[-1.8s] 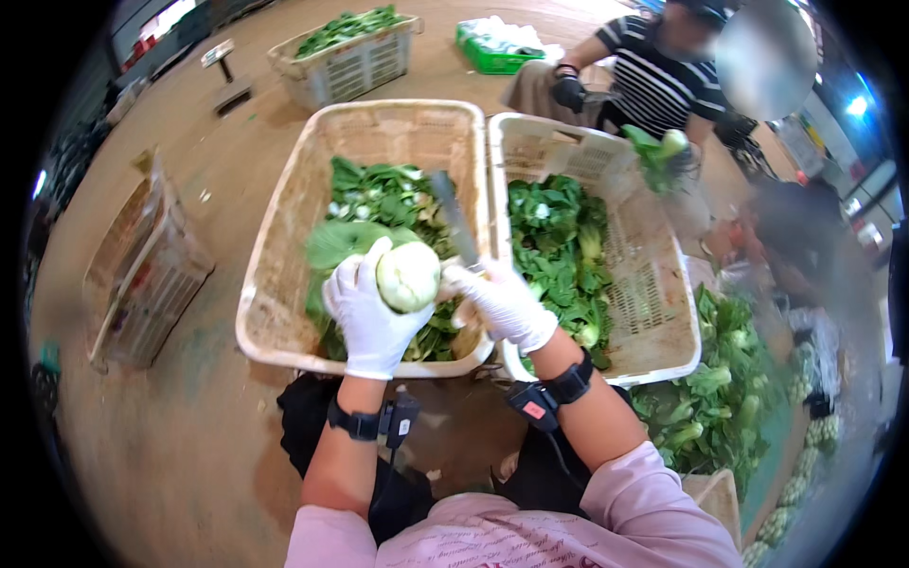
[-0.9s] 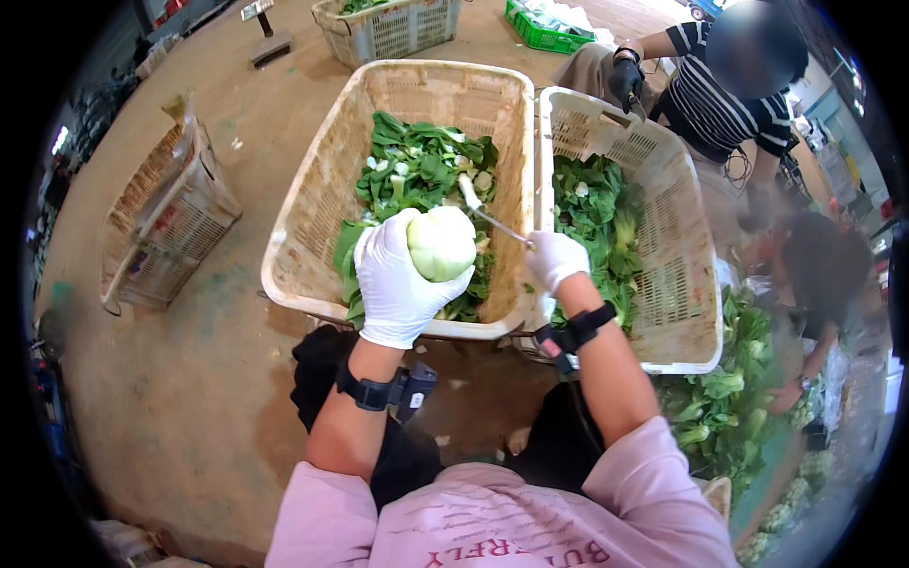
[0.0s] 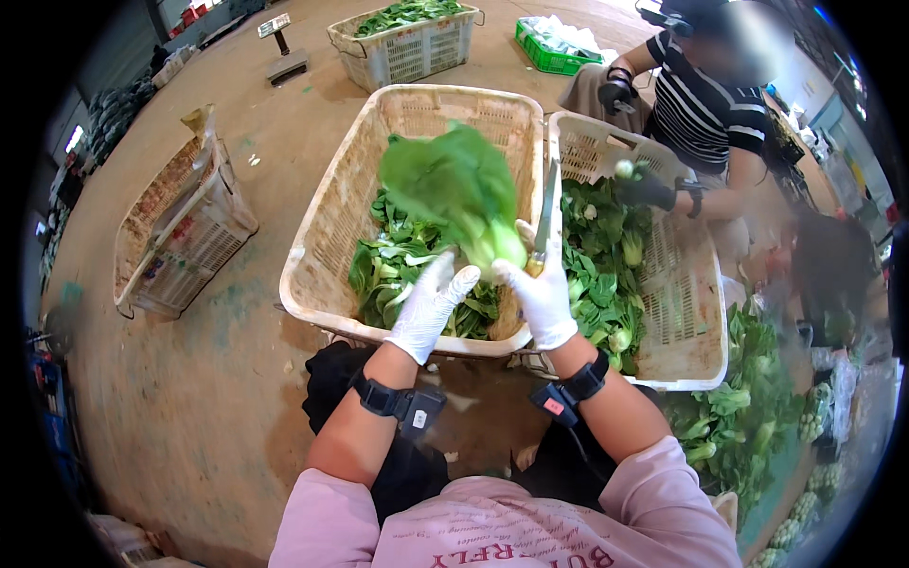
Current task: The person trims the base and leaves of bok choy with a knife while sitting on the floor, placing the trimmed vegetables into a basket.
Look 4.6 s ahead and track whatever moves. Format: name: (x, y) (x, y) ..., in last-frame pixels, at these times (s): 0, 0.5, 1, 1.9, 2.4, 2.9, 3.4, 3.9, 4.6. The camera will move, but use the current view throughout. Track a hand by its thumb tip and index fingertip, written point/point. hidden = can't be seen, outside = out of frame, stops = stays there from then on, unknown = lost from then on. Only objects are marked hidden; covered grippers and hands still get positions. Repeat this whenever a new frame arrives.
knife with wooden handle: (545, 222) (579, 215) (615, 215) (520, 215) (565, 212) (600, 187) (521, 191) (489, 217) (488, 221)
large bok choy: (462, 196) (441, 246) (459, 233) (473, 253) (493, 255) (483, 257) (481, 259) (469, 258) (456, 247)
left hand: (473, 269)/(456, 248) (484, 293)/(465, 244) (461, 270)/(441, 227) (456, 303)/(430, 251) (473, 309)/(441, 249) (463, 307)/(432, 252) (455, 312)/(429, 255) (449, 305)/(420, 253) (444, 301)/(407, 250)
right hand: (499, 265)/(522, 224) (534, 245)/(534, 229) (562, 241)/(558, 226) (517, 250)/(533, 229) (542, 237)/(542, 234) (573, 206)/(565, 215) (532, 224)/(541, 223) (497, 252)/(513, 246) (497, 248)/(510, 242)

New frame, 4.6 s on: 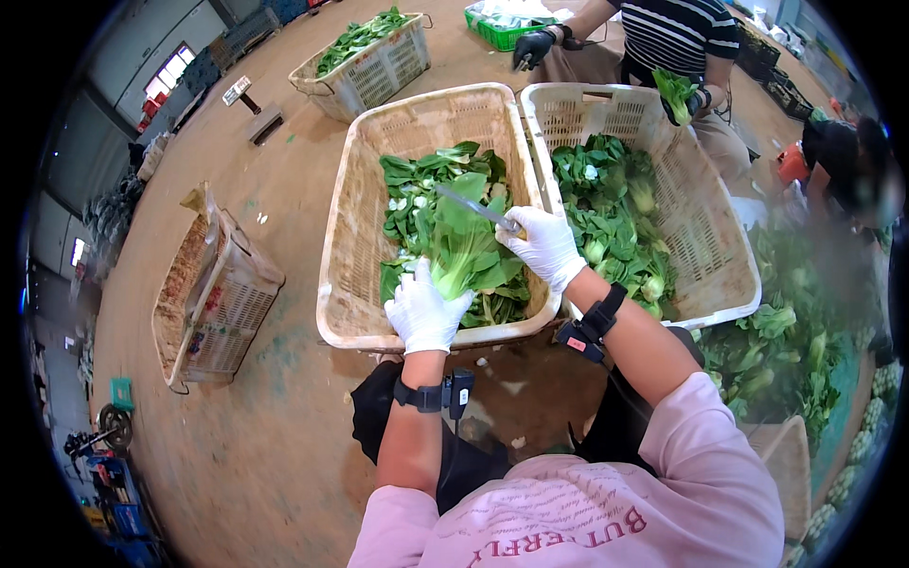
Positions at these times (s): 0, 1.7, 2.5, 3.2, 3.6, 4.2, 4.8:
knife with wooden handle: (483, 212) (590, 270) (728, 287) (415, 304) (398, 295) (407, 252) (440, 245)
large bok choy: (463, 244) (518, 245) hidden hidden hidden hidden hidden
left hand: (466, 297)/(420, 260) (528, 315)/(536, 294) (647, 379)/(656, 348) (426, 300)/(442, 306) (417, 305)/(427, 304) (424, 269)/(432, 266) (483, 289)/(476, 293)
right hand: (498, 234)/(509, 225) (578, 310)/(563, 293) (713, 310)/(686, 304) (681, 420)/(676, 413) (670, 389)/(668, 386) (682, 390)/(683, 385) (758, 356)/(762, 337)

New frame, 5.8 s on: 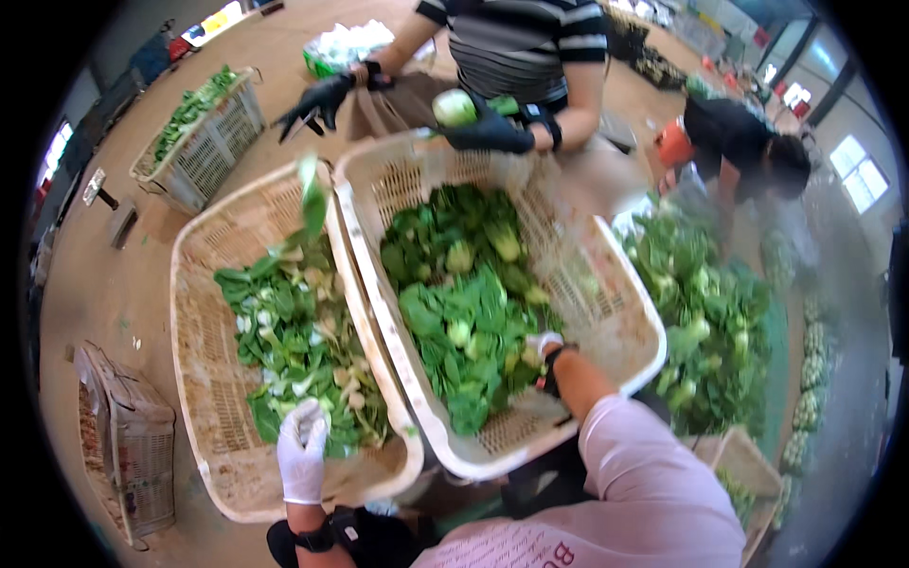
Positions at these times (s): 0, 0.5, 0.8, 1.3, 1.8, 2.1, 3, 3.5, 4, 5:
knife with wooden handle: (493, 340) (518, 321) (402, 411) (373, 361) (351, 384) (349, 451) (400, 358) (326, 422) (350, 323) (336, 455)
bok choy: (502, 335) (481, 325) (354, 420) (353, 447) (349, 451) (326, 440) (308, 465) (379, 487) (350, 498) (332, 448)
left hand: (316, 425)/(307, 407) (385, 442)/(361, 408) (402, 467)/(337, 407) (312, 421)/(321, 396) (383, 465)/(302, 400) (368, 452)/(304, 415) (339, 467)/(287, 440) (374, 471)/(335, 432) (339, 498)/(312, 430) (360, 452)/(306, 436)
right hand: (522, 336)/(536, 339) (508, 324)/(497, 341) (408, 437)/(405, 443) (402, 404)/(401, 384) (365, 431)/(355, 408) (379, 444)/(369, 435) (390, 370)/(401, 361) (358, 463)/(351, 427) (364, 370)/(355, 331) (371, 443)/(354, 438)

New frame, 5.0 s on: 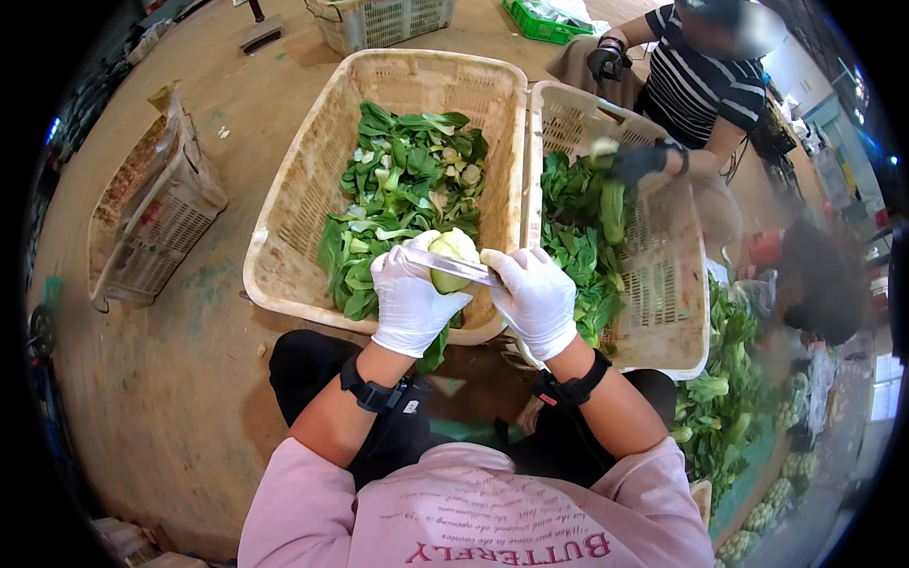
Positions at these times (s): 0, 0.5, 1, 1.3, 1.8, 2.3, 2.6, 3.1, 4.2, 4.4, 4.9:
knife with wooden handle: (457, 267) (498, 236) (564, 230) (538, 247) (552, 257) (560, 246) (649, 240) hidden hidden hidden (565, 246)
bok choy: (449, 264) (384, 270) (468, 208) (458, 210) (494, 210) (498, 193) (565, 200) (758, 435) hidden hidden hidden
bok choy: hidden hidden hidden hidden hidden hidden hidden hidden (544, 271) (550, 271) (514, 247)
left hand: (470, 282)/(440, 237) (460, 273)/(462, 238) (486, 261)/(478, 231) (500, 266)/(498, 246) (474, 238)/(462, 224) (486, 247)/(497, 266) (458, 214)/(469, 219) (447, 223)/(453, 216) (419, 235)/(411, 207) (422, 238)/(417, 213) (511, 290)/(490, 206)
right hand: (496, 274)/(493, 257) (484, 261)/(479, 242) (527, 261)/(532, 220) (533, 262)/(516, 243) (559, 237)/(527, 234) (561, 239)/(536, 226) (620, 248)/(606, 235) (763, 457)/(756, 444) (541, 262)/(553, 273) (551, 257)/(555, 272) (544, 255)/(531, 267)

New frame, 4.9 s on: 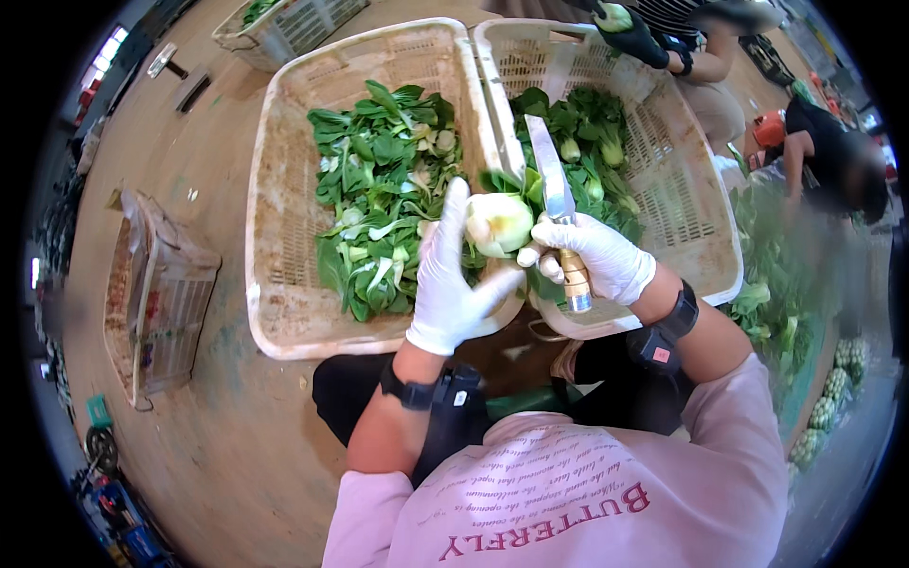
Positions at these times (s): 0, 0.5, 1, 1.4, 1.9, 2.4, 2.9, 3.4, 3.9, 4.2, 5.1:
knife with wooden handle: (557, 206) (503, 186) (433, 258) (487, 170) (540, 186) (509, 186) (529, 183) (505, 190) (534, 234) (527, 227) (535, 190)
bok choy: (500, 224) (429, 254) (432, 253) (422, 248) (422, 203) (408, 224) (396, 216) (380, 205) (478, 174) (476, 182) (411, 215)
left hand: (511, 272)/(457, 190) (444, 260)/(415, 200) (468, 276)/(428, 234) (465, 264)/(409, 213) (480, 258)/(483, 236) (471, 235)/(473, 227) (447, 228)/(466, 219) (418, 226)/(447, 223) (495, 258)/(440, 217) (494, 262)/(446, 224) (439, 227)/(434, 211)
right hand: (536, 224)/(526, 240) (520, 224)/(519, 211) (473, 252)/(480, 243) (473, 237)/(470, 204) (509, 230)/(506, 179) (486, 237)/(489, 210) (491, 230)/(491, 207) (500, 225)/(506, 202) (504, 222)/(499, 202) (508, 224)/(502, 214) (506, 232)/(507, 200)

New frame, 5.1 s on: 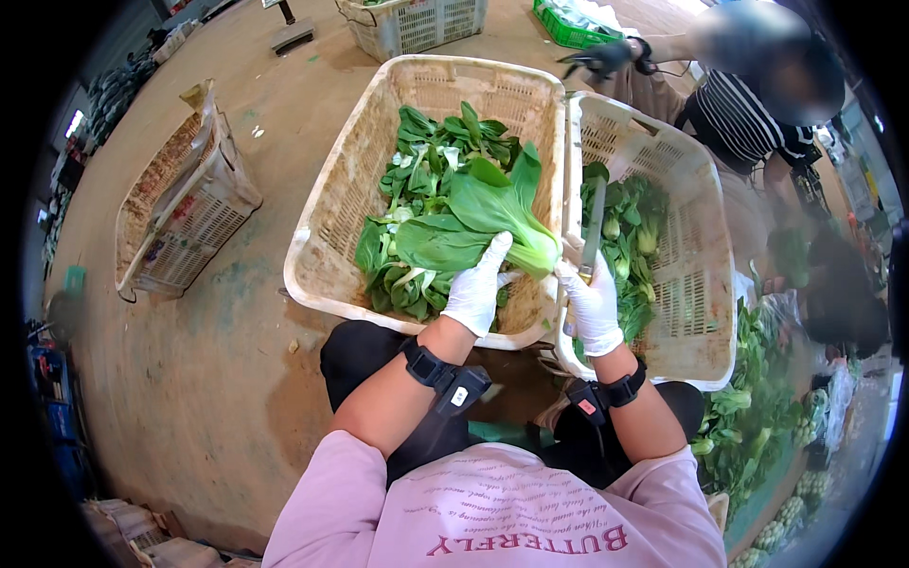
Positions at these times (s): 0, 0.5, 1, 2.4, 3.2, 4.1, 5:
knife with wooden handle: (591, 239) (655, 268) (644, 264) (640, 282) hidden (594, 267) (582, 223)
bok choy: (486, 222) (590, 232) (578, 238) (567, 273) (777, 434) hidden hidden
bok choy: hidden hidden hidden hidden hidden (587, 299) (476, 255)
left hand: (506, 239)/(503, 227) (508, 242)/(504, 243) (495, 242)/(490, 233) (491, 234)/(497, 216) (510, 250)/(513, 242) (509, 271)/(507, 248) (512, 275)/(484, 219)
right hand: (559, 262)/(564, 240) (633, 271)/(626, 261) (614, 270)/(618, 259) (607, 310)/(622, 261) (787, 450)/(784, 440) (600, 295)/(610, 289) (589, 262)/(597, 241)

